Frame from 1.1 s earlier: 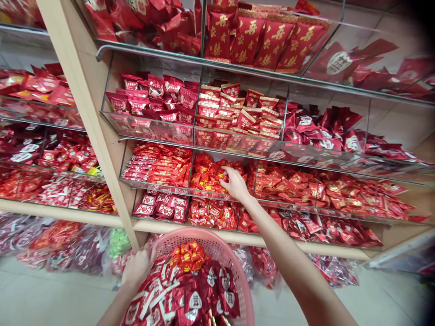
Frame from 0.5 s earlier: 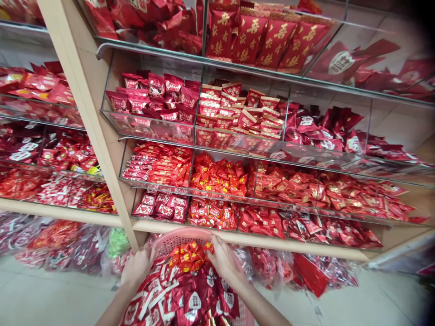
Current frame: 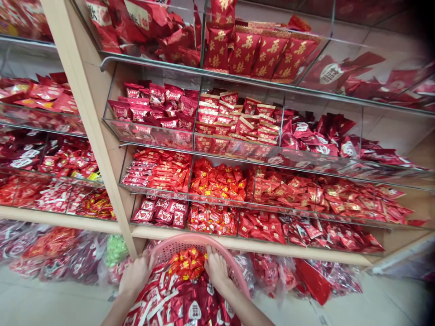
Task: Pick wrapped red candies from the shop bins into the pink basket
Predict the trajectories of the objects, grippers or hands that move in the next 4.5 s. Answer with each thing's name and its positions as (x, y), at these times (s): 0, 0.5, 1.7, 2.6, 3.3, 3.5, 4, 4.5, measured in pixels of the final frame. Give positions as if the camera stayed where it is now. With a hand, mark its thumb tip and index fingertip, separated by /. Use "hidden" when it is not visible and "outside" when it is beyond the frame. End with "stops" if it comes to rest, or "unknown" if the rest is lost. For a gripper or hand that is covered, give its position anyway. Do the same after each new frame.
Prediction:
small red-orange wrapped candy: hidden (221, 190) (200, 208) hidden hidden hidden hidden hidden
right hand: (212, 263)/(207, 248) (218, 194)/(218, 187) (200, 216)/(196, 201) (172, 262)/(172, 247) (214, 186)/(213, 182) (216, 188)/(217, 183) stops

